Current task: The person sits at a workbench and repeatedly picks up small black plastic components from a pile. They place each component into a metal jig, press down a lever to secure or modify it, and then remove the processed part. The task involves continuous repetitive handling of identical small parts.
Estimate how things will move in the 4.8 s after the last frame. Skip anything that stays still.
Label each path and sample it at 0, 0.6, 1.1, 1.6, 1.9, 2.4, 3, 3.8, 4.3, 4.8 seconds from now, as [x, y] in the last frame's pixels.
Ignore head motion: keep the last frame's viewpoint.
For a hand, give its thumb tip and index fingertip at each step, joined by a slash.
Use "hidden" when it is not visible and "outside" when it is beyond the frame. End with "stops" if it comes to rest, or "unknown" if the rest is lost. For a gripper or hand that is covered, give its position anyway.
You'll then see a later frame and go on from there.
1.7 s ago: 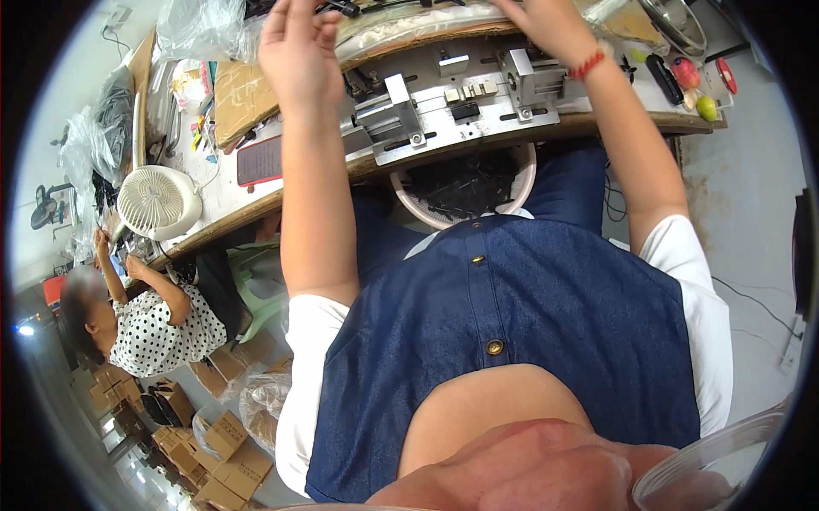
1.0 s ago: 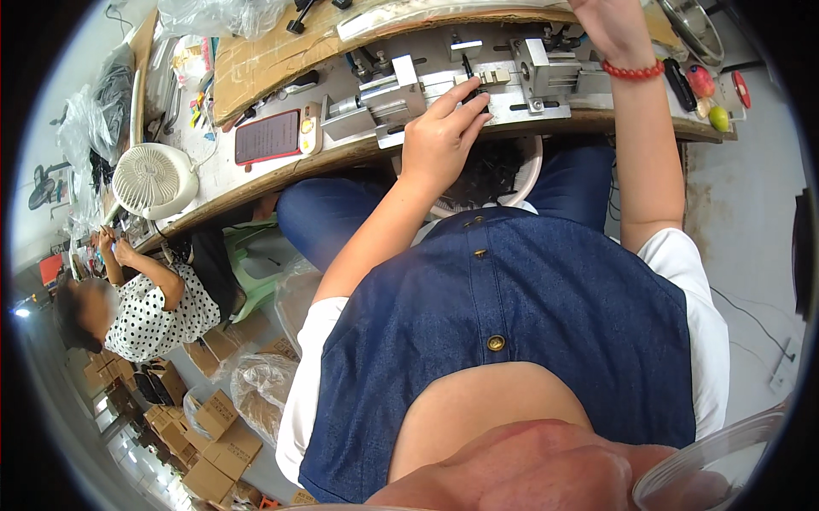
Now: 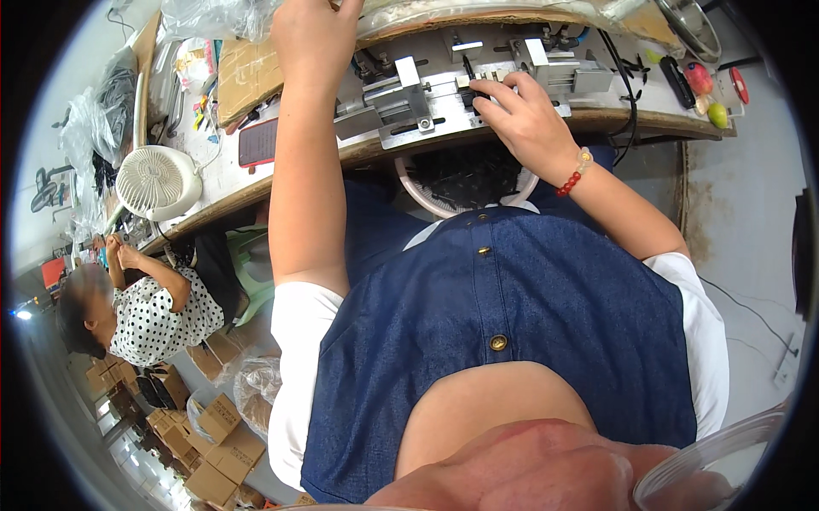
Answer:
black plastic stem part: hidden hidden hidden [526, 49] [476, 92] [475, 93] hidden hidden hidden hidden
black plastic stem part: hidden hidden hidden hidden hidden outside [474, 85] hidden hidden hidden
left hand: outside [485, 121]/[486, 104] [487, 116]/[487, 97] [485, 105]/[481, 83] outside outside [483, 118]/[486, 102] outside [471, 98]/[474, 77] [486, 118]/[488, 100]
right hand: [488, 116]/[480, 102] outside outside [547, 68]/[536, 45] [494, 120]/[487, 106] [485, 93]/[485, 77] outside [495, 120]/[485, 106] outside outside

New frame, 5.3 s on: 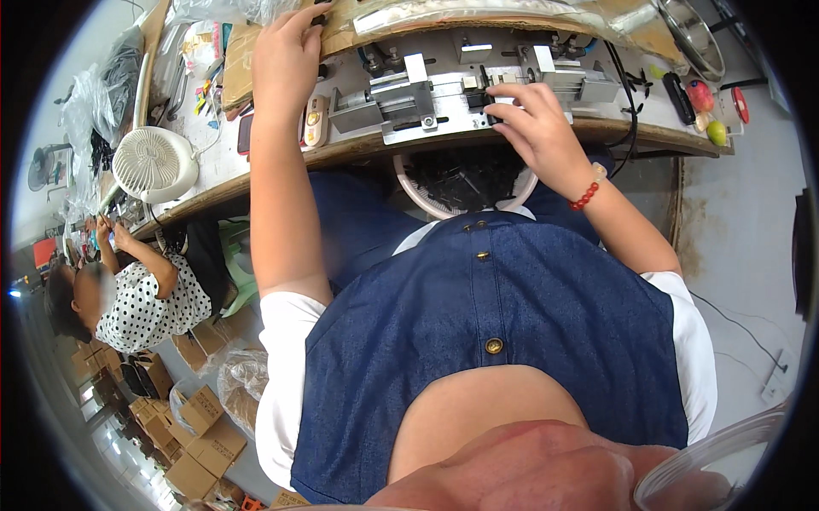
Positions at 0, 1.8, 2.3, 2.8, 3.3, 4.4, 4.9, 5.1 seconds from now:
black plastic stem part: hidden hidden hidden hidden hidden [515, 77] [481, 82] [484, 108]
left hand: [323, 24]/[330, 3] outside outside outside outside [473, 84]/[475, 61] outside [425, 23]/[421, 6]
right hand: [502, 125]/[494, 109] [501, 124]/[496, 109] [498, 63]/[498, 43] outside outside [521, 97]/[519, 78] [496, 122]/[486, 107] [493, 93]/[492, 74]

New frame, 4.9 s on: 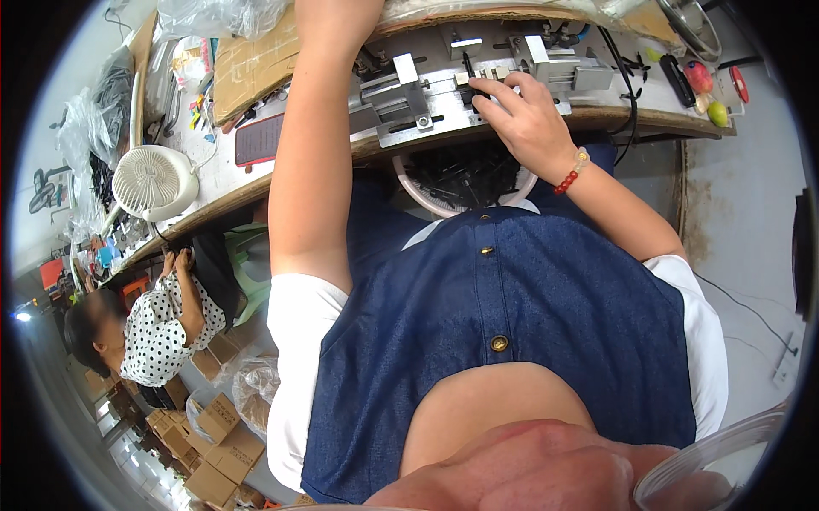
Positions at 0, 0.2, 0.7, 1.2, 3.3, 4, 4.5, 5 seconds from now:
black plastic stem part: [472, 77] [477, 104] hidden hidden hidden hidden hidden hidden
black plastic stem part: hidden [404, 4] [475, 76] [478, 111] hidden hidden hidden hidden
black plastic stem part: hidden hidden hidden hidden hidden [477, 86] [480, 106] hidden
black plastic stem part: hidden hidden hidden hidden hidden hidden [522, 41] [472, 78]
left hand: outside [409, 21]/[403, 4] [476, 116]/[483, 96] [467, 10]/outside outside [483, 121]/[487, 103] [474, 71]/[477, 42] outside
right hand: [491, 117]/[480, 102] [486, 88]/[483, 68] outside [517, 104]/[512, 82] [491, 118]/[484, 102] outside [538, 70]/[532, 52] [487, 116]/[476, 100]

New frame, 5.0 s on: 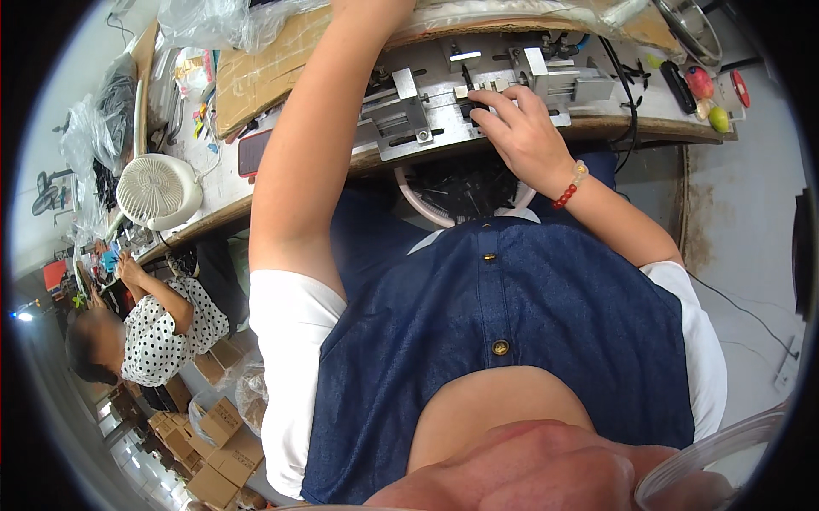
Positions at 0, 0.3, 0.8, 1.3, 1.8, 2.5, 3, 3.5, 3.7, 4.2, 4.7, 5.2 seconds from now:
black plastic stem part: [472, 92] [476, 125] hidden hidden hidden hidden hidden hidden hidden hidden hidden hidden
black plastic stem part: hidden [455, 38] [470, 91] hidden hidden hidden hidden hidden hidden hidden hidden hidden
black plastic stem part: hidden hidden hidden hidden hidden outside [478, 97] [481, 120] hidden hidden hidden hidden
black plastic stem part: hidden hidden hidden hidden hidden hidden hidden [511, 48] [492, 103] [475, 93] hidden hidden
black plastic stem part: hidden hidden hidden hidden hidden hidden hidden hidden hidden hidden [476, 95] [479, 124]
left hand: outside [466, 74]/[470, 52] [484, 128]/[487, 110] outside outside [397, 2]/outside [487, 132]/[485, 116] [464, 105]/[469, 81] [353, 2]/outside [366, 2]/outside [483, 129]/[486, 113] [406, 75]/[432, 51]
right hand: [488, 129]/[477, 113] [498, 20]/[490, 2] outside [504, 126]/[498, 109] [488, 119]/[481, 101] outside outside [526, 67]/[513, 40] [508, 132]/[500, 114] [493, 116]/[491, 99] outside [572, 30]/[554, 14]

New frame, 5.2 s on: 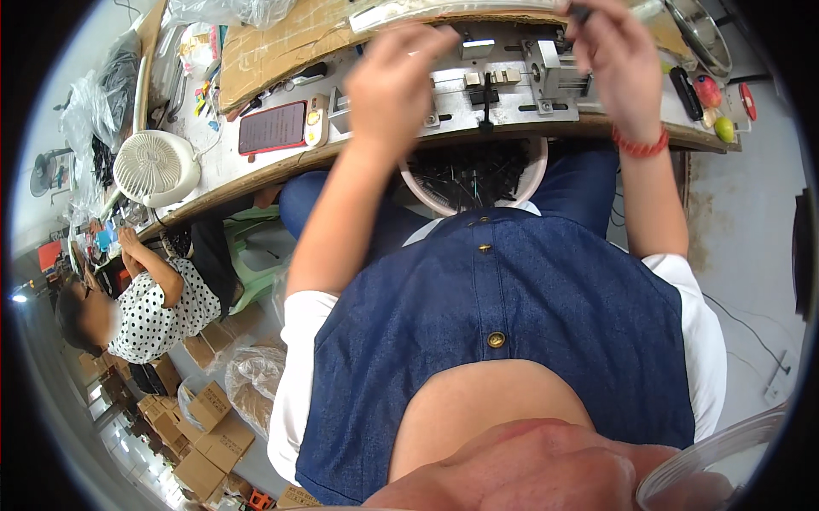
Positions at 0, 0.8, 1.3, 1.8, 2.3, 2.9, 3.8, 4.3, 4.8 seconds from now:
black plastic stem part: [580, 13] [483, 113] hidden hidden hidden hidden hidden hidden hidden
black plastic stem part: hidden [426, 22] [485, 83] [481, 76] hidden hidden hidden hidden hidden
black plastic stem part: hidden hidden hidden [552, 17] [484, 75] hidden hidden hidden hidden
black plastic stem part: hidden hidden hidden hidden hidden [483, 73] [492, 112] hidden hidden
black plastic stem part: hidden hidden hidden hidden hidden hidden [507, 81] [480, 80] hidden
left hand: [415, 57]/[444, 34] [424, 22]/[429, 4] [496, 118]/[493, 101] [492, 109]/[489, 85] outside [472, 110]/[487, 90] outside outside [489, 118]/[495, 101]
right hand: [586, 23]/[569, 7] [518, 48]/[519, 28] outside [547, 46]/[549, 21] [503, 118]/[492, 104] outside [517, 108]/[510, 90] [491, 111]/[489, 93] outside

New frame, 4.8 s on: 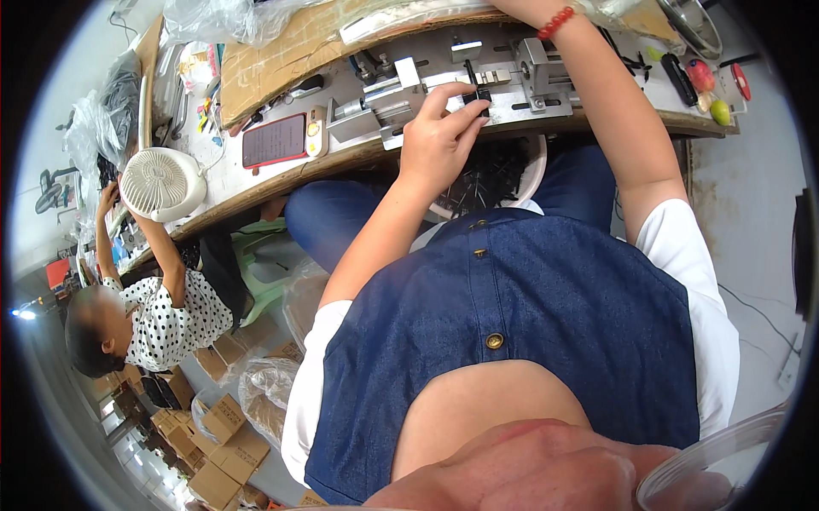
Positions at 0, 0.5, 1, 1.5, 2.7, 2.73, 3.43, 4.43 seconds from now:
black plastic stem part: [477, 84] [480, 107] hidden hidden hidden hidden hidden hidden
black plastic stem part: hidden [503, 75] [471, 78] hidden hidden hidden hidden hidden
black plastic stem part: hidden hidden hidden hidden [472, 78] [482, 105] hidden hidden
black plastic stem part: hidden hidden hidden hidden [500, 68] [497, 81] [472, 84] hidden
left hand: [482, 120]/[486, 103] [436, 54]/[450, 37] outside outside [480, 104]/[480, 83] [471, 95]/[473, 75] [369, 11]/outside [396, 21]/[401, 9]
right hand: outside [514, 95]/[507, 77] [494, 119]/[485, 107] outside [514, 75]/[507, 58] [511, 92]/[505, 75] [486, 97]/[487, 76] [505, 117]/[501, 99]

